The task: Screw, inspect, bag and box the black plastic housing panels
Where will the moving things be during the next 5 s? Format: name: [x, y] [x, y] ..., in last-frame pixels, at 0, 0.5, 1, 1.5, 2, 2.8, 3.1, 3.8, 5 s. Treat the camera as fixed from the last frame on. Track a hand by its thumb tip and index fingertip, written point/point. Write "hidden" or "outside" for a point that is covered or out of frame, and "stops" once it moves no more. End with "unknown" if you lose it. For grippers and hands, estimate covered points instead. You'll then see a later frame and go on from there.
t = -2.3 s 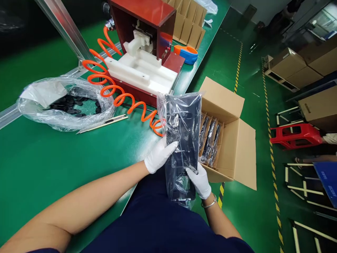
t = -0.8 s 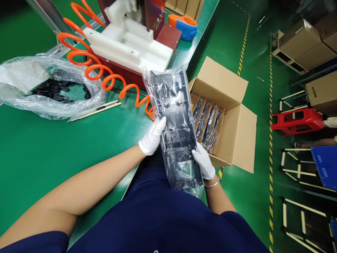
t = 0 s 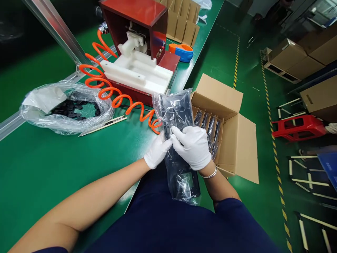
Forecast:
right hand: [173, 135]/[173, 128] [186, 132]/[185, 126] [180, 152]/[180, 148] [180, 168]/[181, 168] [185, 164]/[184, 153] [202, 155]/[190, 136] [172, 152]/[168, 130] [179, 151]/[168, 135] [173, 187]/[169, 168]

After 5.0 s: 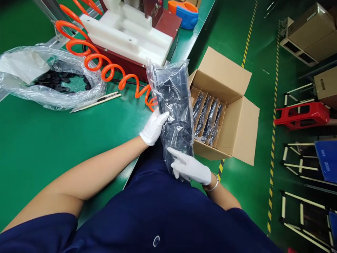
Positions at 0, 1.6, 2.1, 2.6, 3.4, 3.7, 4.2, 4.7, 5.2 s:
bagged black plastic housing panel: [175, 118] [191, 107] [189, 108] stops
bagged black plastic housing panel: [197, 107] [197, 107] [197, 107] [198, 112] [184, 124] [180, 127] [187, 124] [181, 119] [182, 117]
left hand: [170, 111]/[173, 102] [181, 129]/[181, 123] [182, 132]/[183, 127] [183, 131]/[184, 128] [178, 112]/[182, 107] [176, 112]/[178, 106] [185, 127]/[184, 114] [178, 118]/[180, 107] [180, 118]/[179, 106]
right hand: [170, 164]/[167, 147] [184, 111]/[190, 110] [180, 117]/[183, 115] [190, 115]/[195, 114] [198, 138]/[197, 123] [196, 142]/[193, 127] [196, 138]/[198, 121] [192, 142]/[193, 125] [191, 143]/[191, 127]

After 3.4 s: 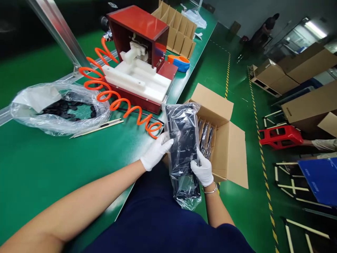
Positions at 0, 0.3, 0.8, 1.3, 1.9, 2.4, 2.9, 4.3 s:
bagged black plastic housing panel: [183, 153] [180, 154] [183, 150] [179, 145] [179, 142] [200, 138] [192, 135] [189, 138]
left hand: [175, 139]/[178, 132] [173, 138]/[174, 132] [181, 152]/[180, 139] [175, 144]/[176, 132] [177, 144]/[176, 132] [178, 154]/[178, 146] [178, 156]/[178, 147] [178, 159]/[179, 150]
right hand: [193, 161]/[191, 146] [191, 165]/[188, 150] [191, 161]/[193, 144] [187, 166]/[188, 148] [186, 166]/[186, 149] [201, 140]/[202, 135] [187, 139]/[194, 134] [189, 143]/[192, 143]

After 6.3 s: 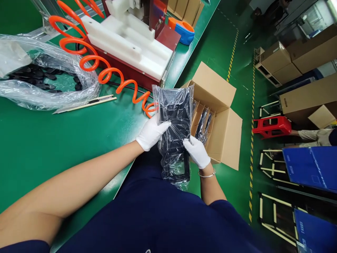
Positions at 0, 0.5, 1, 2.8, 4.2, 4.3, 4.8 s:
bagged black plastic housing panel: [175, 134] [183, 128] [194, 119] [194, 126] stops
bagged black plastic housing panel: [201, 124] [201, 124] hidden [203, 129] [178, 136] stops
left hand: [172, 121]/[171, 114] [178, 129]/[179, 118] [183, 148]/[185, 133] [176, 147]/[177, 137] [172, 122]/[173, 116] stops
right hand: [183, 139]/[181, 142] [191, 131]/[190, 136] [204, 123]/[199, 127] [199, 128]/[203, 127] [184, 147]/[186, 132] [185, 145]/[186, 131] [185, 137]/[182, 129]

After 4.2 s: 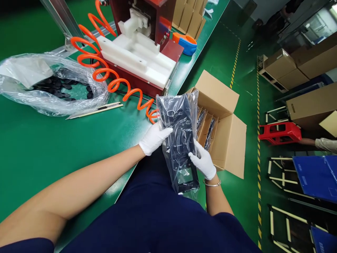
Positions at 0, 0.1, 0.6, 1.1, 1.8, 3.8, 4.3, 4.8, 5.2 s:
bagged black plastic housing panel: [180, 142] [179, 142] [178, 141] [196, 127] [196, 139] [205, 134] stops
bagged black plastic housing panel: [210, 133] [210, 133] [210, 133] [210, 133] [210, 133] [210, 133] [209, 139] [209, 137] [223, 134]
left hand: [174, 128]/[175, 122] [174, 129]/[175, 122] [174, 126]/[175, 120] [184, 157]/[185, 141] [184, 155]/[185, 140] [178, 157]/[178, 150] [177, 157]/[178, 150] [178, 157]/[179, 150] [179, 155]/[180, 147]
right hand: [186, 153]/[188, 138] [187, 151]/[188, 137] [186, 143]/[184, 135] [203, 129]/[199, 124] [202, 138]/[204, 125] [197, 141]/[201, 140] [204, 138]/[207, 137] [205, 140]/[208, 140] [226, 139]/[227, 131]

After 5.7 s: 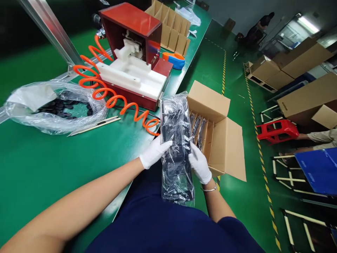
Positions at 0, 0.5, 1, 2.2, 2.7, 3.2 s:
left hand: [175, 141]/[176, 133] [175, 142]/[176, 130] [175, 144]/[176, 133] [180, 152]/[179, 141] stops
right hand: [188, 152]/[187, 140] [187, 129]/[189, 118] [185, 126]/[184, 118] [189, 127]/[185, 122] [189, 128]/[186, 124] [187, 129]/[184, 124]

